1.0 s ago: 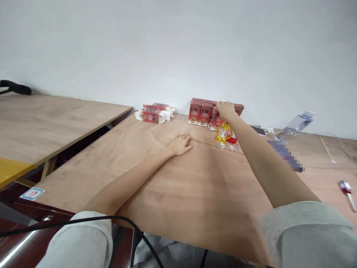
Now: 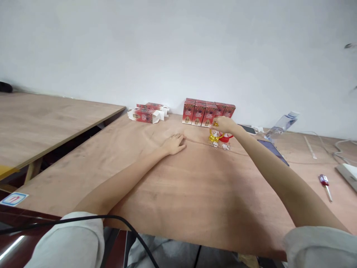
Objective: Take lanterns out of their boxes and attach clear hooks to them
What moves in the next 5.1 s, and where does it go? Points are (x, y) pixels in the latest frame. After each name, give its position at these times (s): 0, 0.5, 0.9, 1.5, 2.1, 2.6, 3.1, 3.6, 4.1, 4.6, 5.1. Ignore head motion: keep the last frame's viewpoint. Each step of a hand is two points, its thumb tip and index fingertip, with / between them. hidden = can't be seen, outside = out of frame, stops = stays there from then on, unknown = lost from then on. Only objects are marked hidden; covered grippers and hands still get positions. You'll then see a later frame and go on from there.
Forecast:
gold lantern: (215, 135) (186, 132) (182, 131) (181, 129) (181, 129) (184, 133) (186, 134) (190, 138) (191, 140) (194, 143) (194, 144)
left hand: (186, 145)/(186, 139) (192, 149)/(190, 134) (191, 142)/(189, 132) (189, 140)/(184, 134) (188, 140)/(181, 131) (189, 144)/(183, 128) (190, 145)/(185, 128) (194, 147)/(187, 132) (192, 146)/(188, 134) (192, 151)/(198, 136) (190, 153)/(199, 137)
right hand: (210, 127)/(214, 125) (192, 118)/(191, 127) (192, 137)/(188, 137) (194, 154)/(195, 146) (204, 146)/(212, 139) (199, 152)/(196, 151) (199, 151)/(198, 148) (197, 152)/(198, 152) (202, 146)/(202, 148) (204, 147)/(200, 149) (205, 147)/(200, 148)

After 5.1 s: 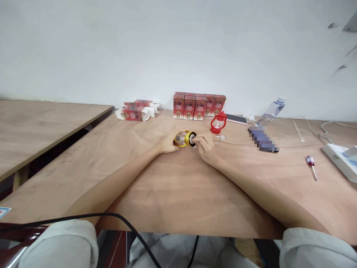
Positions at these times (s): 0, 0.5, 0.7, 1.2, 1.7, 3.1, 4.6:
gold lantern: (184, 138) (184, 135) (179, 133) (177, 133) (181, 139) (179, 135) (179, 135)
left hand: (182, 148)/(189, 131) (181, 144)/(185, 128) (175, 139)/(181, 127) (174, 136)/(179, 126) (176, 142)/(185, 133) (176, 137)/(182, 128) (175, 138)/(182, 129)
right hand: (196, 140)/(191, 142) (201, 137)/(198, 134) (195, 141)/(190, 139) (190, 145)/(187, 142) (192, 143)/(193, 143) (187, 147)/(185, 148) (194, 140)/(191, 141)

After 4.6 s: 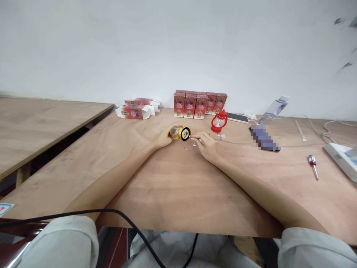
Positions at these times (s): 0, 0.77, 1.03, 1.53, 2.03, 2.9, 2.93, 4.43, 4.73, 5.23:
gold lantern: (180, 133) (181, 137) (181, 137) (182, 135) (172, 124) (171, 124) (171, 124) (180, 137) stops
white battery cover: (194, 145) (194, 145) (194, 145) (194, 145) hidden hidden hidden (188, 139) (188, 141) (187, 143)
left hand: (175, 136)/(182, 127) (176, 141)/(185, 132) (176, 142)/(186, 133) (177, 141)/(185, 131) (179, 131)/(174, 120) (177, 130)/(173, 120) (177, 131)/(174, 120) (184, 144)/(186, 132) (185, 146)/(188, 135) (185, 146)/(188, 135)
right hand: (194, 139)/(191, 139) (191, 143)/(187, 144) (191, 142)/(190, 142) (197, 134)/(197, 132) (196, 147)/(189, 146) (199, 144)/(194, 142) (199, 144)/(194, 142) (192, 143)/(188, 142) (193, 143)/(190, 141) (191, 144)/(188, 145)

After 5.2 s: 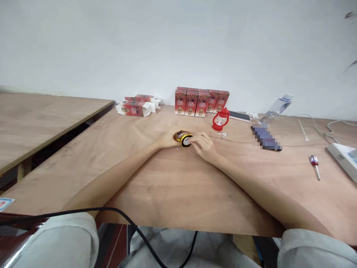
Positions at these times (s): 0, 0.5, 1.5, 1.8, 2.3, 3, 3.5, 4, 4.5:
gold lantern: (182, 137) (181, 137) (182, 137) (182, 138) (182, 140) (182, 137) (177, 127) (174, 123) (176, 126)
white battery cover: (187, 141) (186, 140) (187, 141) (187, 142) (186, 143) (186, 140) (180, 127) (177, 122) (179, 125)
left hand: (186, 144)/(189, 133) (185, 143)/(189, 132) (186, 144)/(189, 133) (185, 145)/(189, 134) (185, 144)/(188, 135) (185, 145)/(188, 133) (182, 134)/(181, 122) (180, 130)/(176, 119) (181, 132)/(179, 121)
right hand: (192, 142)/(189, 144) (192, 143)/(184, 143) (190, 141)/(188, 139) (189, 142)/(189, 141) (187, 142)/(185, 138) (190, 141)/(188, 136) (190, 141)/(190, 129) (187, 146)/(181, 146) (186, 145)/(182, 145)

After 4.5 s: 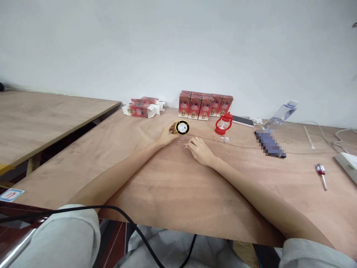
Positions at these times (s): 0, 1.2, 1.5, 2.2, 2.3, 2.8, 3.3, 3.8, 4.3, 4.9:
gold lantern: (180, 128) (182, 134) (184, 135) (183, 132) (183, 132) (182, 132) (184, 134) (183, 133) (173, 123) (172, 124)
white battery cover: (182, 127) (185, 133) (188, 136) (188, 135) (188, 135) (188, 136) (189, 139) (188, 139) (175, 122) hidden
left hand: (184, 134)/(183, 123) (184, 138)/(187, 128) (184, 138)/(188, 129) (183, 135)/(185, 126) (183, 135)/(185, 126) (183, 134)/(185, 126) (184, 136)/(189, 129) (184, 135)/(188, 130) (180, 127)/(175, 117) (172, 119)/(169, 119)
right hand: (188, 147)/(184, 147) (193, 147)/(193, 150) (193, 139)/(193, 136) (189, 139)/(196, 139) (189, 139)/(196, 139) (188, 140)/(194, 139) (190, 142)/(196, 140) (188, 141)/(195, 139) (183, 145)/(186, 144) (179, 155)/(178, 157)

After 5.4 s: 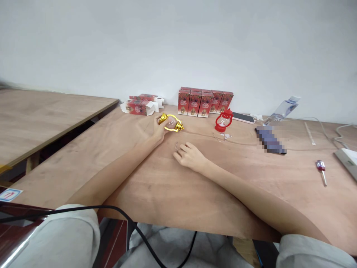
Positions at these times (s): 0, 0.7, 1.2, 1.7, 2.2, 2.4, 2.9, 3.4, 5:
gold lantern: (171, 123) (172, 124) (172, 125) (172, 124) (173, 125) (175, 126) stops
thin clear hook: (177, 147) hidden hidden (170, 152) (176, 141) (181, 139) (186, 137) stops
left hand: (171, 120)/(163, 117) (170, 119)/(164, 119) (170, 119)/(164, 119) (169, 119)/(165, 119) (171, 120)/(165, 119) (173, 120)/(169, 120) (173, 121)/(172, 121) (175, 121)/(175, 122) (175, 119)/(177, 123)
right hand: (177, 155)/(178, 157) (177, 156)/(177, 159) (175, 159)/(173, 159) (173, 163)/(171, 161) (187, 143)/(181, 141) (189, 136)/(187, 138) (193, 134)/(193, 136) stops

